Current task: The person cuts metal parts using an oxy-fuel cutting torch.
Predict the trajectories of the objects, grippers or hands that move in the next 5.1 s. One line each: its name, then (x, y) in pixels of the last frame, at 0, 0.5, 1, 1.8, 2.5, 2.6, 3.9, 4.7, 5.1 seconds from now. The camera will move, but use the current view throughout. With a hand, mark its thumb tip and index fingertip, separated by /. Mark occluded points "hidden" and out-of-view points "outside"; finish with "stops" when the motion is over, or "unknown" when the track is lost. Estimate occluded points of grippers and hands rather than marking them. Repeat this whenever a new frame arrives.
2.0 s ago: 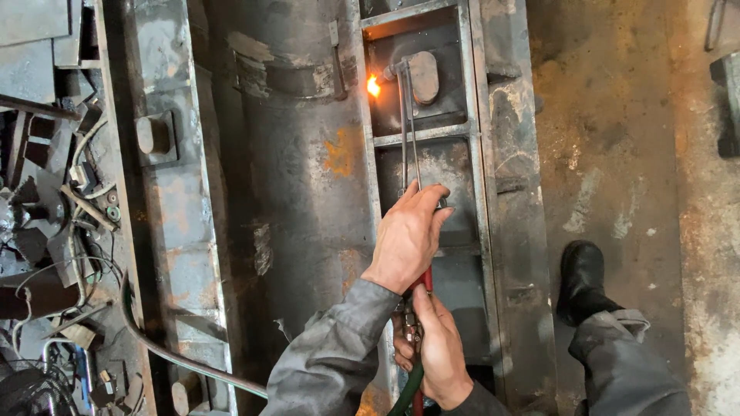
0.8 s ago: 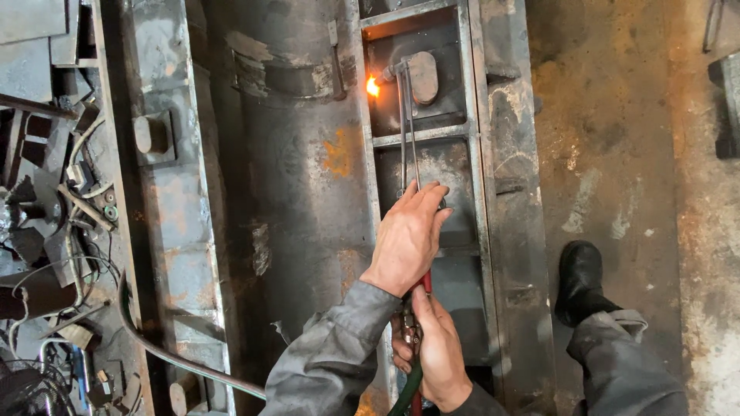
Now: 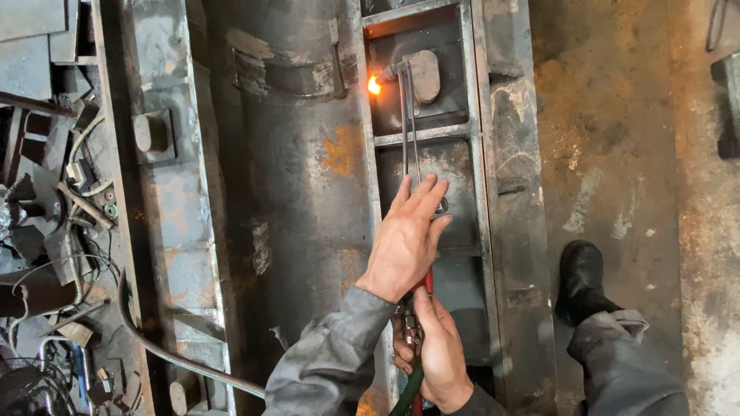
left hand: (448, 217)/(442, 181) (405, 237)/(397, 230) (407, 234)/(403, 228) (420, 303)/(415, 283) (415, 311)/(406, 288) (415, 310)/(406, 288) (408, 229)/(410, 227) (411, 226)/(411, 222) (460, 212)/(444, 173)
right hand: (426, 289)/(403, 309) (428, 292)/(404, 299) (428, 295)/(405, 303) (436, 289)/(413, 300) stops

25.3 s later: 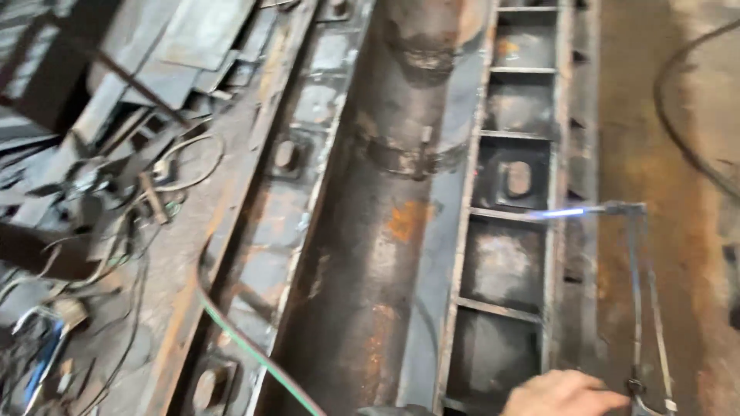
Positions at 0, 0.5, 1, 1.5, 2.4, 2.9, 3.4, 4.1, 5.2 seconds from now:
oxy-fuel cutting torch with red handle: hidden (699, 401) (652, 409) (596, 405) (565, 364) (557, 365) (551, 364) stops
left hand: outside/(609, 406) outside outside/(686, 404) outside/(636, 401) (599, 370)/(589, 346) (588, 367)/(581, 345) (584, 366)/(575, 342) (580, 366)/(571, 344) (579, 364)/(569, 343)

